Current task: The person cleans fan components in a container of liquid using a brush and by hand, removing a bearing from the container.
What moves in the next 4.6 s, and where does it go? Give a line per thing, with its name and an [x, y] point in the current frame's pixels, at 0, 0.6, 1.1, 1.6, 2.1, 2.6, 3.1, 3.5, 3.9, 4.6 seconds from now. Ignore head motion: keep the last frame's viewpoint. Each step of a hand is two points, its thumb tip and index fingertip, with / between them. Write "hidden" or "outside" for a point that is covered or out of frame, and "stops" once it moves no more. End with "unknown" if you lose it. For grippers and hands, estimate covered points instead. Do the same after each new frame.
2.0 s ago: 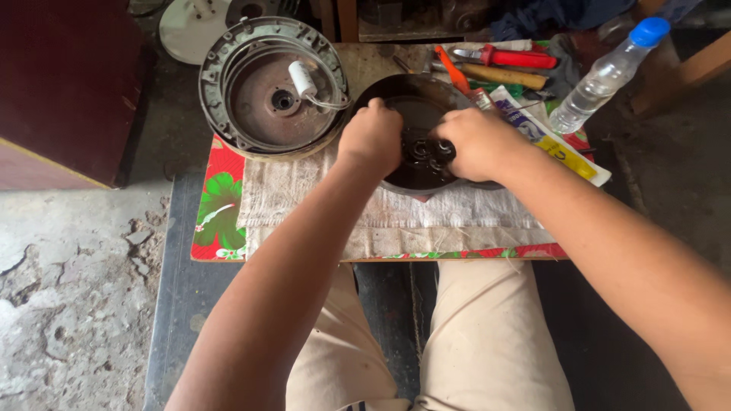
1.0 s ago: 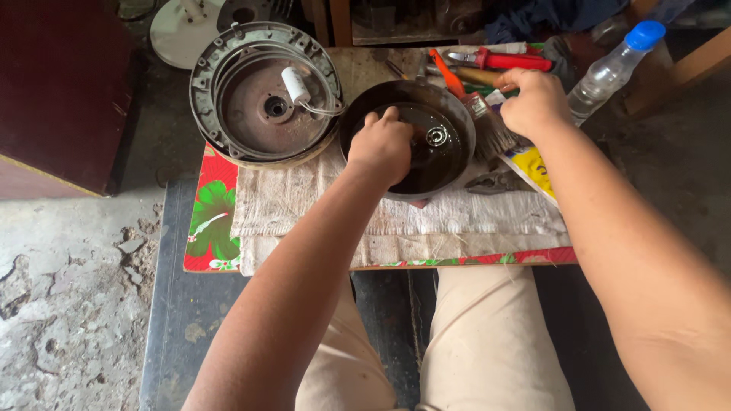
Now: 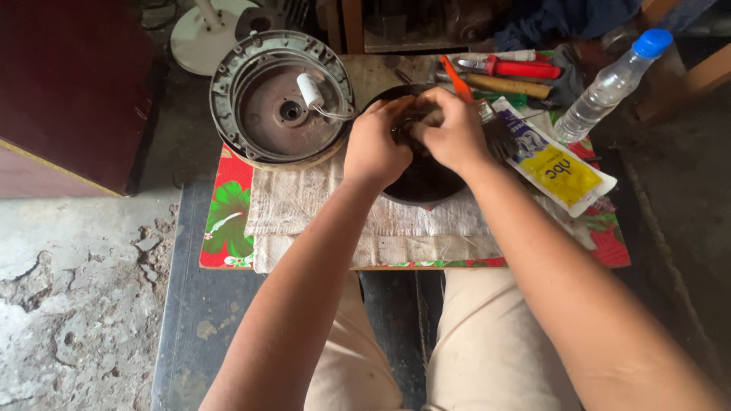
steel ball bearing: [413, 121] [415, 141] [422, 112] [439, 117] [398, 174] [406, 155] [415, 135] [434, 116] [454, 96] [491, 60]
left hand: [401, 138]/[414, 95] [408, 153]/[425, 125] [424, 125]/[416, 86] [417, 70]/[410, 42] [390, 57]/[397, 37] [397, 69]/[420, 58] [375, 53]/[401, 41] [414, 87]/[417, 57] [414, 85]/[440, 68] [412, 108]/[457, 90]
right hand: [414, 129]/[418, 108] [418, 139]/[424, 107] [433, 85]/[447, 73] [429, 109]/[432, 98] [403, 171]/[407, 139] [437, 115]/[446, 110] [427, 120]/[428, 116] [453, 91]/[460, 90] [473, 74]/[481, 78] [490, 53]/[518, 53]

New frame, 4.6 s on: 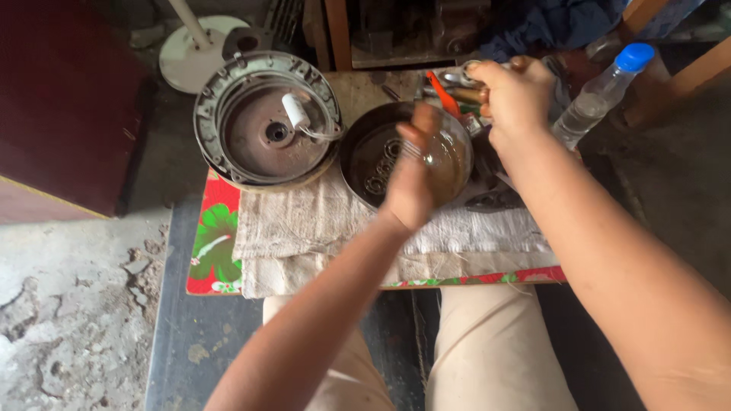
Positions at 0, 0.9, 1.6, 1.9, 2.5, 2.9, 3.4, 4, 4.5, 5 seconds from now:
steel ball bearing: [472, 72] [474, 109] stops
steel ball bearing: [395, 150] [411, 151] [432, 122] [425, 116] [395, 170] [387, 154] [391, 146] [396, 136] [421, 117] [446, 98]
left hand: [395, 121]/[440, 101] [394, 176]/[396, 156] [399, 162]/[421, 103] [432, 189]/[408, 90] [355, 97]/[387, 83] [344, 96]/[377, 83] [365, 96]/[396, 89] [344, 84]/[371, 71] [367, 95]/[387, 90] [417, 126]/[405, 115]
right hand: [471, 64]/[499, 64] [413, 166]/[412, 133] [431, 125]/[447, 100] [429, 117]/[434, 93] [402, 143]/[402, 121] [395, 143]/[397, 122] [413, 124]/[420, 107] [403, 133]/[405, 115] [403, 121]/[419, 96] [448, 92]/[472, 73]

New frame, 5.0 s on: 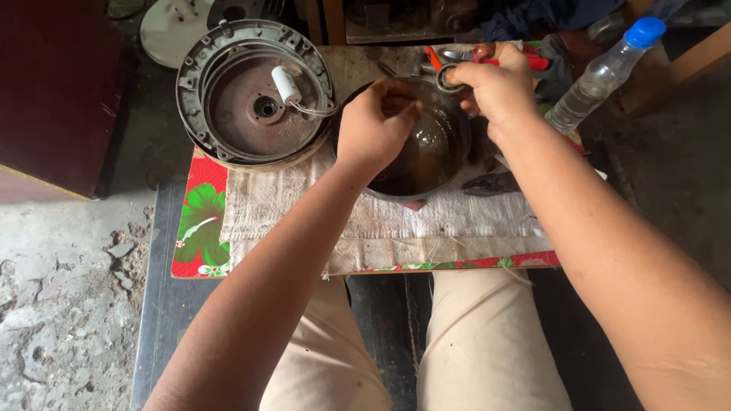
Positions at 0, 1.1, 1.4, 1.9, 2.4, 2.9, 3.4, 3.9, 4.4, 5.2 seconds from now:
steel ball bearing: [450, 79] [497, 91] stops
steel ball bearing: hidden [411, 128] [409, 148] [407, 154] [412, 149] [413, 145] [409, 160] [409, 153] [408, 147] [418, 131]
steel ball bearing: hidden hidden [391, 156] [387, 145] [391, 146] [390, 140] [387, 146] [388, 146] [388, 144] [397, 134]
left hand: [419, 108]/[406, 97] [399, 150]/[409, 121] [376, 152]/[376, 135] [381, 158]/[388, 129] [381, 164]/[386, 132] [379, 158]/[387, 126] [378, 162]/[382, 129] [377, 161]/[381, 133] [378, 164]/[374, 145] [388, 141]/[394, 124]
right hand: [451, 73]/[477, 53] [418, 144]/[416, 120] [405, 167]/[394, 134] [411, 173]/[397, 144] [410, 171]/[403, 138] [418, 163]/[408, 136] [409, 168]/[399, 147] [414, 172]/[399, 146] [412, 171]/[405, 139] [417, 144]/[413, 119]

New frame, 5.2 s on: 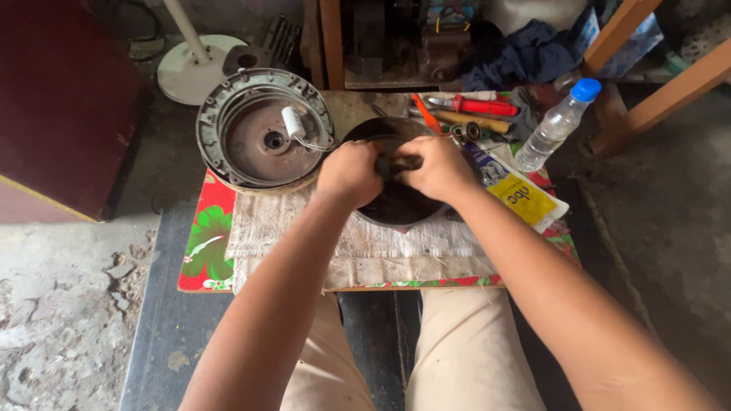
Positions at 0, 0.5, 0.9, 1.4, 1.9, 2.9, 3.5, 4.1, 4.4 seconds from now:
steel ball bearing: [402, 163] [382, 155] [384, 147] [394, 147] hidden hidden hidden [451, 129] hidden
steel ball bearing: [384, 166] hidden hidden hidden [390, 183] hidden [389, 182] [379, 189] [377, 182]
thin paintbrush with yellow handle: hidden hidden hidden hidden hidden hidden hidden [437, 73] [435, 120]
left hand: [376, 172]/[381, 157] [348, 100]/[374, 94] [355, 106]/[380, 99] [375, 102]/[390, 107] [381, 195]/[374, 182] [374, 200]/[371, 185] [379, 186]/[381, 175] [372, 202]/[363, 189] [373, 197]/[363, 181]
right hand: [401, 175]/[397, 153] [386, 155]/[391, 133] [383, 159]/[390, 140] [387, 163]/[390, 148] [438, 121]/[425, 118] [429, 132]/[413, 119] [419, 140]/[416, 128] [438, 61]/[445, 52] [412, 138]/[416, 128]

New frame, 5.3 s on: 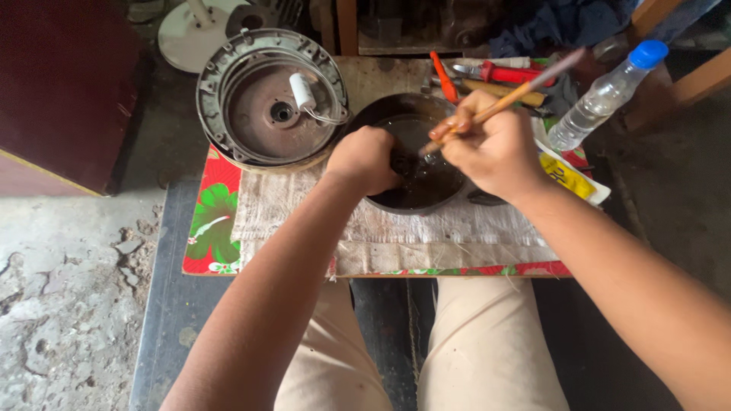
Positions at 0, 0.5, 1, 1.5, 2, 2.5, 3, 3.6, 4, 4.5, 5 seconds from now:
steel ball bearing: [401, 163] [401, 164] [408, 164] [406, 159] [407, 168] [401, 159] [403, 152] [412, 167] [420, 134] [411, 168] [409, 125]
thin paintbrush with yellow handle: [493, 108] [493, 99] [497, 87] [504, 95] [504, 99] [521, 98] [510, 104] [543, 102] [527, 124] [520, 134] [495, 79]
left hand: [391, 179]/[386, 161] [389, 177]/[399, 157] [394, 178]/[391, 162] [392, 173]/[393, 159] [393, 174]/[397, 159] [389, 165]/[407, 150] [402, 176]/[398, 148] [400, 180]/[422, 169] [407, 170]/[421, 144] [393, 178]/[422, 168] [423, 132]/[406, 125]
right hand: [443, 140]/[462, 134] [438, 136]/[457, 132] [446, 108]/[468, 100] [450, 118]/[470, 111] [451, 122]/[467, 116] [445, 123]/[464, 119] [450, 123]/[468, 122] [478, 112]/[495, 112] [466, 123]/[475, 125] [457, 136]/[461, 131] [441, 122]/[477, 89]

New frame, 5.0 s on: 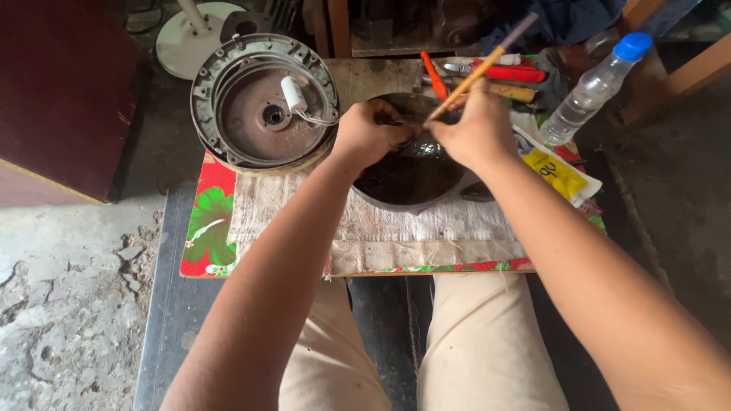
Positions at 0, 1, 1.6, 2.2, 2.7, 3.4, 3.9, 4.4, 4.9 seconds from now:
steel ball bearing: [397, 128] [404, 124] [424, 110] [417, 135] [411, 140] [434, 137] [437, 120] [440, 102] [468, 104]
thin paintbrush with yellow handle: [471, 80] [402, 79] stops
left hand: [411, 135]/[395, 128] [378, 78]/[430, 79] [433, 144]/[422, 88] [420, 161]/[420, 120] [411, 153]/[411, 126] [420, 140]/[416, 116] [426, 142]/[410, 130] [436, 154]/[424, 123] [370, 184]/[376, 171]
right hand: [428, 124]/[462, 91] [410, 119]/[403, 129] [435, 106]/[429, 113] [423, 121]/[417, 130] [412, 118]/[440, 68] [463, 87]/[448, 68] [454, 95]/[460, 56] [442, 99]/[452, 52] [479, 89]/[472, 91]

